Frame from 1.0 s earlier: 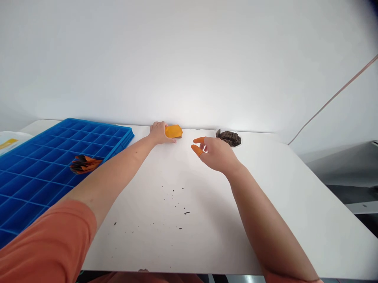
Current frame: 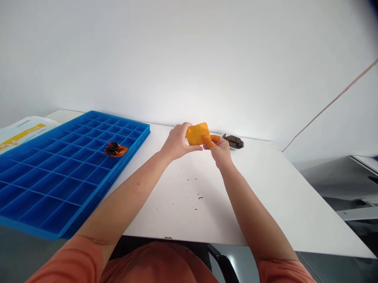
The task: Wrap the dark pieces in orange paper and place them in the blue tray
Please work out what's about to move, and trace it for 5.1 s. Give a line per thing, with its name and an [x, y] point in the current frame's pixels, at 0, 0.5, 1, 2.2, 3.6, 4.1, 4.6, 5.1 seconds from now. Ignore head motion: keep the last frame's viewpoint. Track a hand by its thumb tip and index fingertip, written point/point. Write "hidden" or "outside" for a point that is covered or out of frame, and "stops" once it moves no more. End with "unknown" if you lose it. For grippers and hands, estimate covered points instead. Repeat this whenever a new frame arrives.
orange paper pouch: [198, 134] [192, 147] [186, 156] [183, 162] [184, 163] [184, 164] [180, 159] [178, 159]
left hand: [202, 148]/[193, 131] [187, 153]/[187, 151] [179, 152]/[184, 145] [180, 151]/[183, 152] [178, 154]/[178, 157] [179, 155]/[180, 158] [185, 162]/[186, 155] [177, 160]/[187, 154]
right hand: [201, 135]/[203, 140] [199, 142]/[198, 144] [189, 154]/[191, 152] [186, 161]/[185, 157] [185, 158]/[185, 153] [190, 162]/[183, 155] [187, 158]/[186, 157] [182, 163]/[178, 161]

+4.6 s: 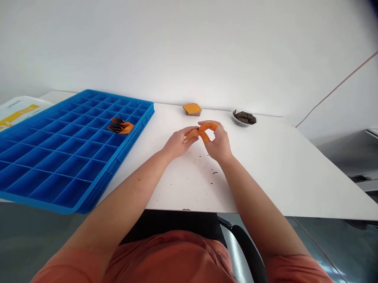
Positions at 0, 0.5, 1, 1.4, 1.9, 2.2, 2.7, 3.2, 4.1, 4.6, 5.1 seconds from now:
left hand: [198, 137]/[199, 131] [189, 136]/[199, 130] [190, 134]/[200, 132] [188, 133]/[199, 130] [190, 134]/[202, 126] [191, 134]/[204, 126] [192, 135]/[202, 127] [199, 136]/[203, 138] [198, 136]/[199, 138] [197, 137]/[198, 136] [197, 134]/[197, 131]
right hand: [202, 132]/[200, 131] [196, 137]/[191, 135] [198, 133]/[195, 134] [190, 144]/[190, 134] [238, 124]/[199, 121] [241, 122]/[200, 118] [232, 127]/[201, 118] [227, 122]/[193, 128] [214, 133]/[194, 133] [211, 136]/[192, 134] [201, 133]/[199, 131]

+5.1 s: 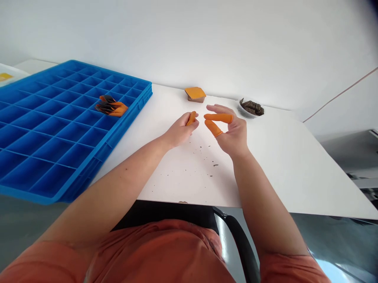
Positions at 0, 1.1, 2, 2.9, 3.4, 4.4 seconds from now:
left hand: [200, 121]/[200, 119] [199, 125]/[198, 122] [196, 126]/[197, 124] [193, 130]/[198, 119] [193, 128]/[196, 118] [188, 132]/[195, 121]
right hand: [206, 121]/[203, 118] [208, 119]/[209, 120] [200, 130]/[193, 118] stops

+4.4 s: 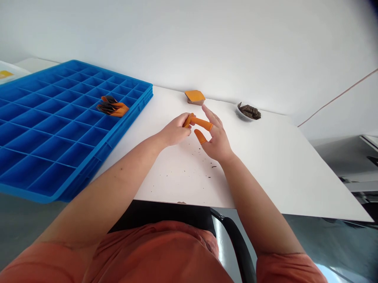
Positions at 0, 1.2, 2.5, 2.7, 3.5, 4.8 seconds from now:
orange paper pouch: [188, 120] [190, 128] [191, 133] [192, 136] [189, 133] [189, 134]
left hand: [188, 133]/[195, 123] [187, 142]/[194, 134] [186, 142]/[194, 136] [186, 144]/[193, 140] [197, 143]/[186, 140] [197, 142]/[186, 142]
right hand: [199, 131]/[190, 119] [202, 132]/[195, 127] [195, 142]/[193, 140] [192, 148]/[194, 146] [199, 142]/[192, 135] [218, 128]/[222, 120]

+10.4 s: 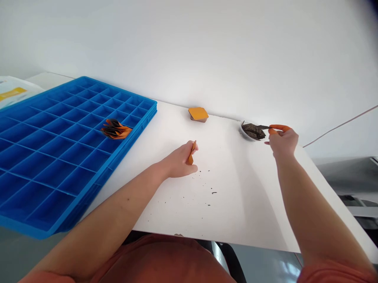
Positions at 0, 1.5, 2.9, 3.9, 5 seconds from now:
dark flat square piece: [264, 127] [207, 149] [206, 153] [206, 155] [203, 154]
left hand: [192, 167]/[194, 155] [193, 166]/[191, 155] [187, 163]/[196, 142] [188, 165]/[197, 144] [188, 166]/[197, 146]
right hand: [267, 130]/[267, 127] [219, 151]/[216, 148] [221, 155]/[214, 154] [217, 156]/[211, 153] [215, 155]/[210, 152]

